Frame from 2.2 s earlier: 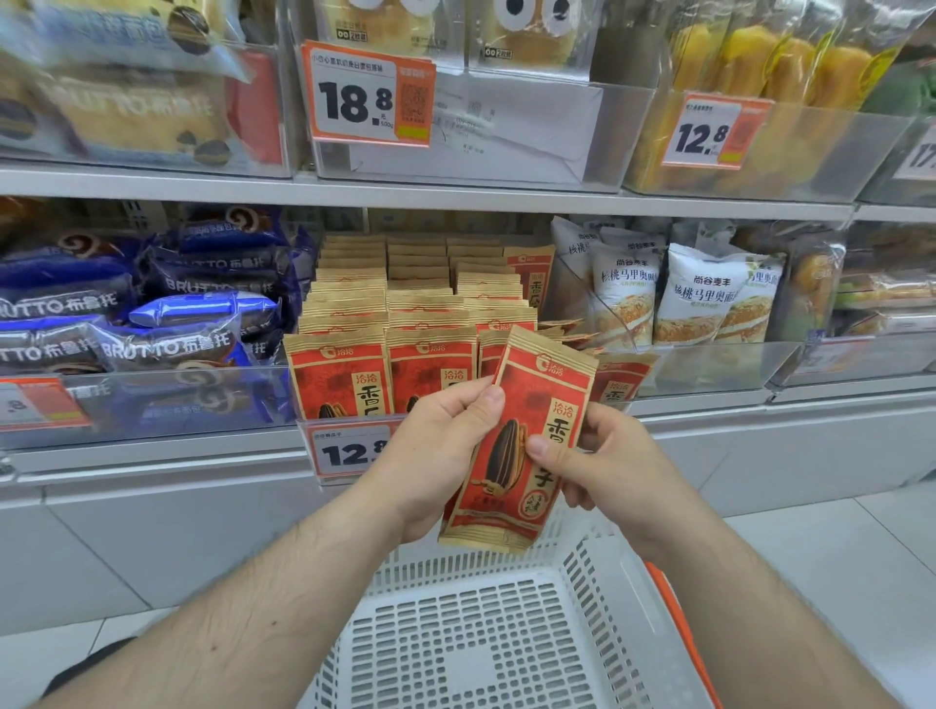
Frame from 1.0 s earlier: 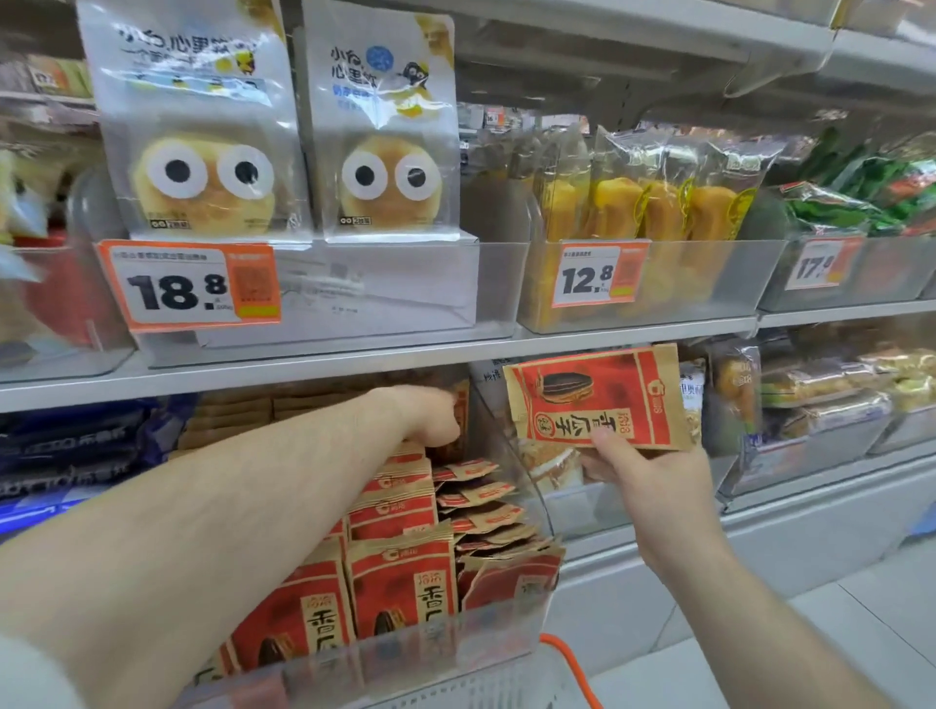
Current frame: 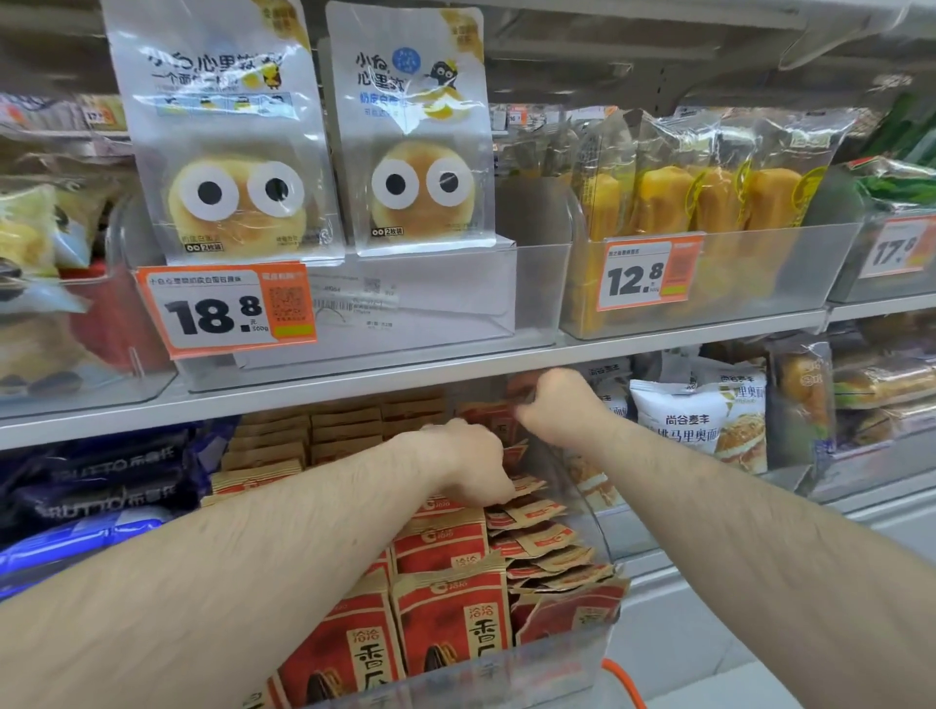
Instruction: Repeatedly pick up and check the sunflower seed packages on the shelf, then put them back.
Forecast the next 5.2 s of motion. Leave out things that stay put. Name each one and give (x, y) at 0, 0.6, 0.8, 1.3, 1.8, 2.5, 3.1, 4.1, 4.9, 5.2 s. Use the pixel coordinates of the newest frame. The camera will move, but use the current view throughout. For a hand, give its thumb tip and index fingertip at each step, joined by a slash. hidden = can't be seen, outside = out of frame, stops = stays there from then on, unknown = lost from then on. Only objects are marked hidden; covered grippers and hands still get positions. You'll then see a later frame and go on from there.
red and tan sunflower seed packet: (493, 422) (475, 403) (470, 402) (479, 398) hidden hidden (477, 443) (474, 428) (458, 444) (458, 444)
red and tan sunflower seed packet: (513, 456) (513, 456) (513, 456) (511, 452) (509, 380) (459, 566) (368, 491) (359, 503) (406, 708) outside
left hand: (509, 480)/(487, 470) (497, 476)/(482, 461) (493, 473)/(477, 472) (484, 449)/(485, 451) (418, 340)/(446, 335) (414, 461)/(435, 463) (334, 383)/(357, 390) (324, 398)/(344, 405) (336, 575)/(379, 588) (330, 595)/(366, 608)
right hand: (516, 406)/(505, 396) (493, 387)/(486, 376) (485, 399)/(477, 395) (507, 436)/(492, 442) (538, 356)/(536, 370) (501, 470)/(496, 504) (500, 434)/(486, 432) (512, 425)/(483, 423) (445, 558)/(407, 621) (435, 573)/(391, 609)

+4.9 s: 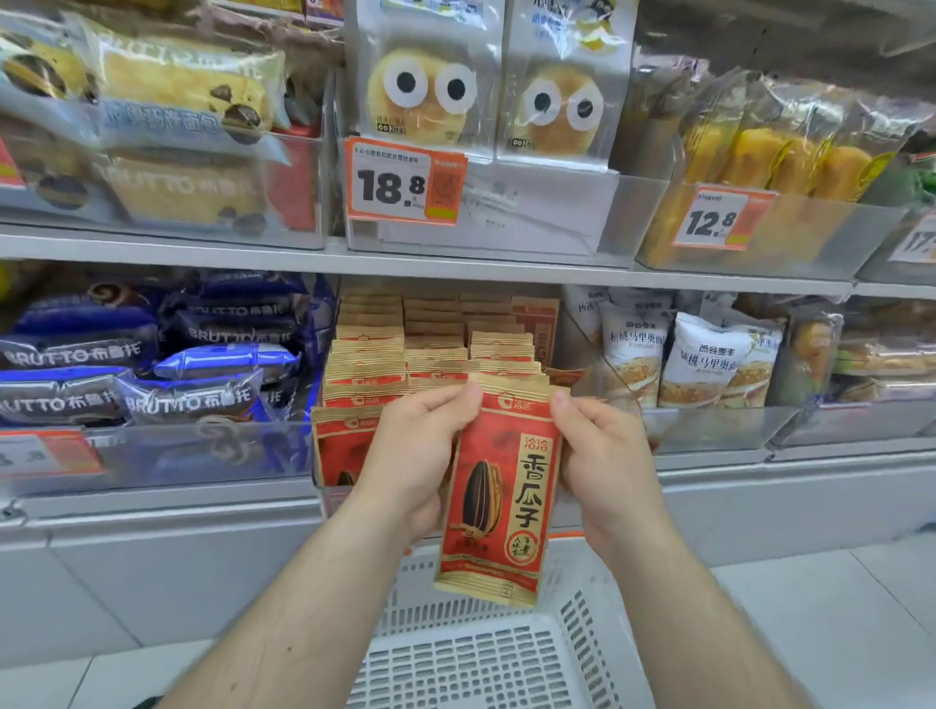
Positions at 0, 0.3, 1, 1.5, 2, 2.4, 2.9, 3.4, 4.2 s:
red and tan sunflower seed packet: (500, 490) (496, 505) (501, 497) (514, 481) (518, 451) (515, 462) (530, 518) (530, 544) (505, 488)
left hand: (485, 384)/(511, 398) (473, 400)/(498, 411) (485, 425)/(501, 429) (493, 439)/(510, 447) (492, 454)/(503, 431) (499, 448)/(504, 407) (557, 546)/(541, 457) (545, 495)/(561, 473) (504, 451)/(509, 426)
right hand: (553, 391)/(520, 427) (541, 401)/(507, 420) (539, 444)/(529, 484) (552, 442)/(538, 473) (533, 485)/(521, 475) (519, 545)/(516, 471) (567, 471)/(542, 468) (548, 467)/(531, 497) (515, 549)/(525, 580)

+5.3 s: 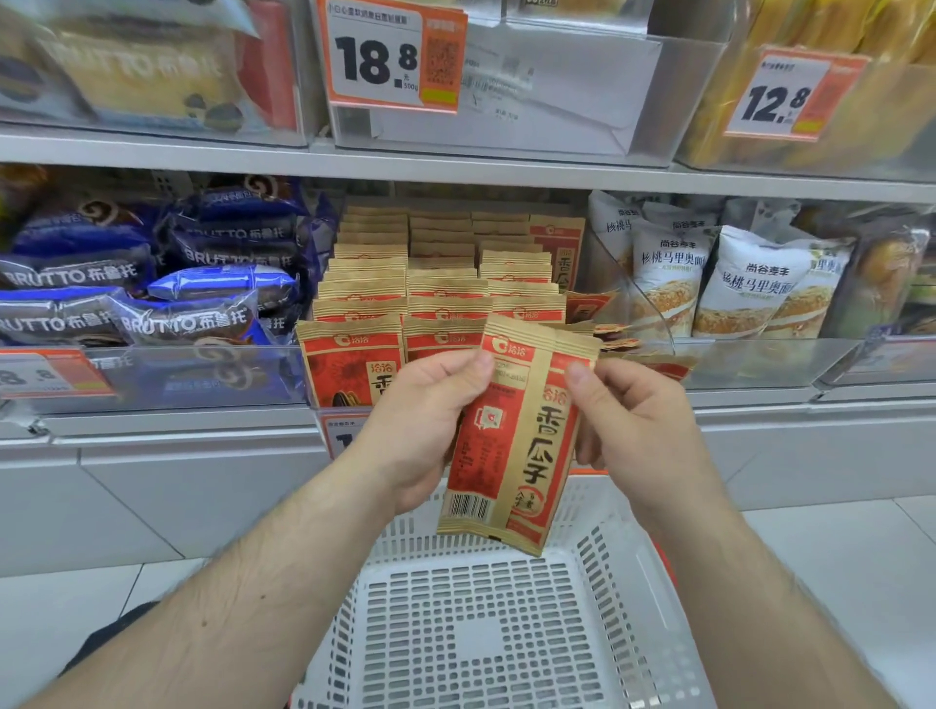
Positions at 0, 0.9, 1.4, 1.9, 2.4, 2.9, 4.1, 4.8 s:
red and tan sunflower seed packet: (518, 434) (526, 395) (535, 377) (528, 404) (525, 466) (530, 479) (511, 427) (506, 403)
left hand: (494, 358)/(527, 366) (491, 349)/(518, 353) (502, 366)/(518, 364) (569, 434)/(546, 387) (562, 416)/(547, 382) (548, 407)/(571, 409) (516, 372)/(518, 364) (475, 336)/(511, 344)
right hand: (567, 370)/(557, 396) (544, 402)/(526, 392) (553, 445)/(539, 373) (553, 405)/(543, 368) (548, 390)/(543, 422) (543, 397)/(542, 428) (522, 523)/(533, 530) (498, 434)/(543, 391)

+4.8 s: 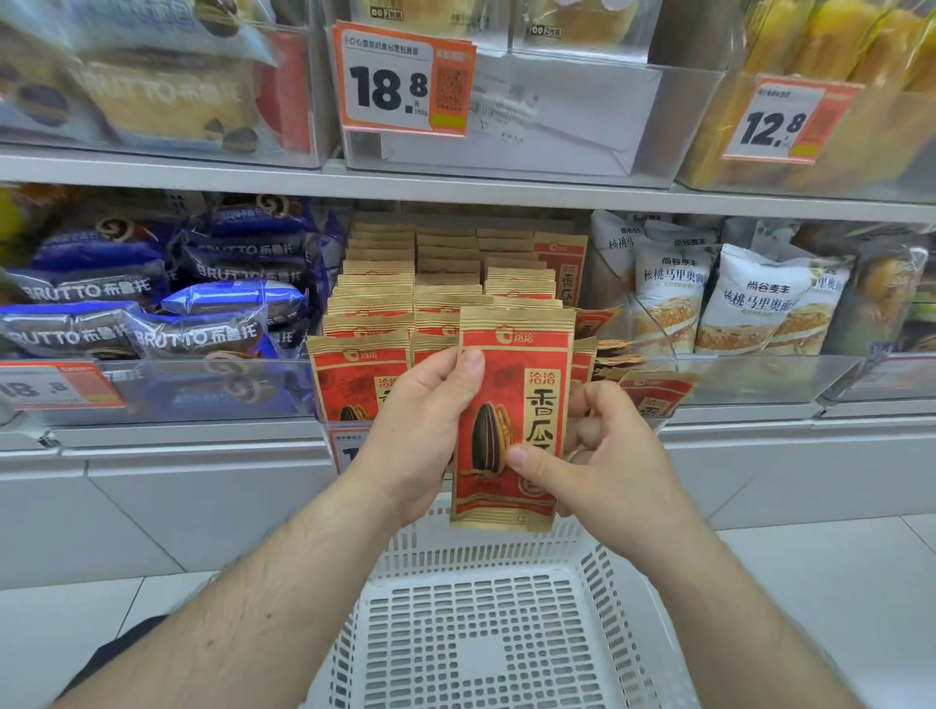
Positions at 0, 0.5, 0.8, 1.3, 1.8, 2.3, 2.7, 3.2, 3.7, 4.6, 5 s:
red and tan sunflower seed packet: (512, 418) (581, 388) (734, 241) (608, 265) (593, 250) hidden hidden hidden (561, 275) stops
red and tan sunflower seed packet: (592, 322) (592, 322) (592, 322) (592, 322) (592, 322) (592, 322) (593, 293) (613, 232) (528, 442) (521, 502) (519, 491)
left hand: (482, 353)/(517, 360) (549, 295)/(582, 312) (587, 250)/(616, 264) (608, 331)/(574, 335) (577, 285)/(583, 292) (584, 271)/(598, 275) (588, 220)/(604, 234) (634, 42)/(638, 57) (505, 331)/(529, 336) (490, 378)/(525, 391) (487, 372)/(518, 382)
right hand: (504, 449)/(548, 406) (624, 363)/(618, 375) (762, 256)/(756, 249) (639, 269)/(636, 273) (591, 264)/(584, 272) (582, 258)/(571, 268) (608, 260)/(606, 259) (676, 143)/(660, 156) (560, 372)/(557, 389) (575, 401)/(563, 438) (557, 417)/(554, 460)

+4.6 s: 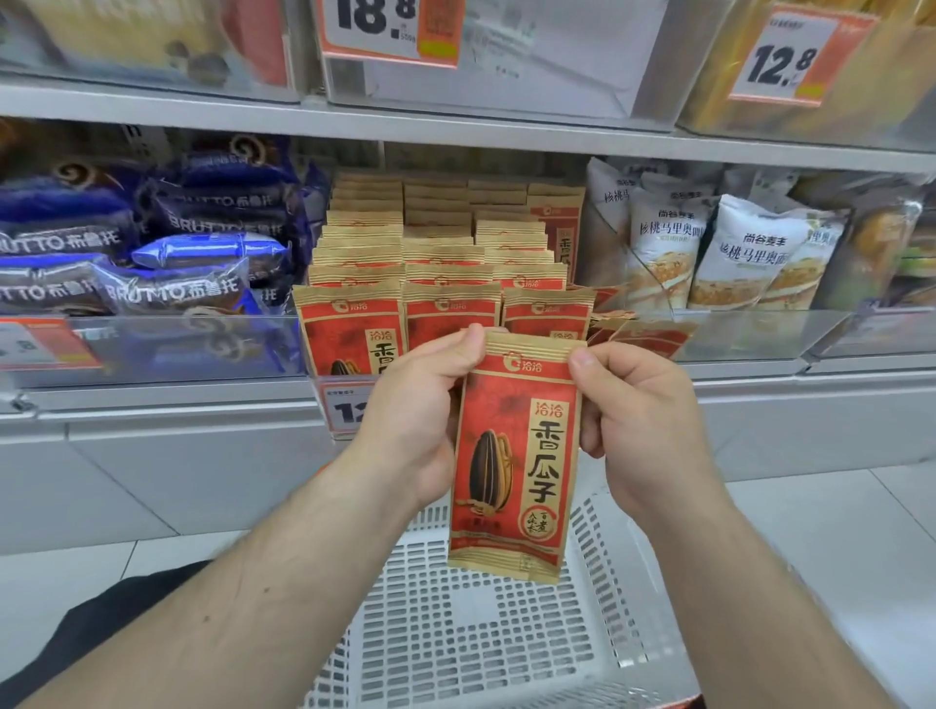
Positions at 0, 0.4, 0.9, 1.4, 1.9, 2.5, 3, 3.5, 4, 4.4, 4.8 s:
red and tan sunflower seed packet: (515, 456) (512, 447) (518, 412) (525, 388) (528, 402) (541, 468) (525, 409) (516, 394) (521, 407) (537, 439) (542, 456)
left hand: (486, 327)/(522, 341) (484, 321)/(514, 333) (491, 333)/(518, 336) (501, 348)/(522, 343) (578, 404)/(528, 344) (572, 415)/(584, 437) (544, 367)/(542, 356) (510, 342)/(521, 352) (529, 349)/(546, 346) (507, 353)/(545, 361) (521, 366)/(556, 368)
right hand: (574, 350)/(561, 386) (555, 367)/(551, 410) (552, 387)/(543, 419) (543, 430)/(543, 402) (518, 499)/(537, 415) (569, 379)/(559, 417) (545, 418)/(566, 440) (549, 474)/(560, 486) (547, 414)/(521, 386) (574, 364)/(557, 382) (602, 351)/(573, 386)

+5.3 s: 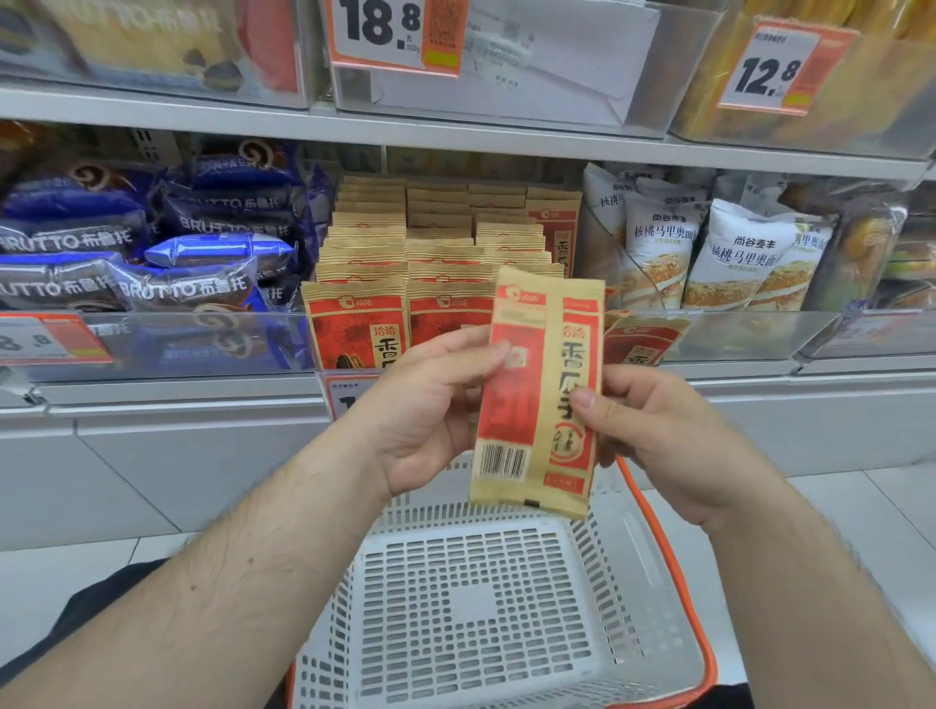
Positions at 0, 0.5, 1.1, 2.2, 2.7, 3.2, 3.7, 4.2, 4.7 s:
red and tan sunflower seed packet: (537, 392) (540, 386) (536, 433) (510, 401) (499, 402) (538, 407) (534, 416) (727, 213) (607, 204)
left hand: (514, 352)/(533, 343) (512, 366)/(533, 348) (560, 428)/(561, 382) (512, 357)/(520, 351) (504, 362)/(521, 345) (500, 339)/(527, 335) (502, 346)/(530, 336) (550, 207)/(583, 204) (590, 266)/(581, 293)
right hand: (568, 395)/(546, 398) (575, 456)/(552, 373) (569, 374)/(544, 384) (524, 502)/(552, 501) (532, 472)/(557, 467) (533, 416)/(534, 390) (552, 407)/(549, 384) (741, 239)/(744, 222) (626, 206)/(625, 192)

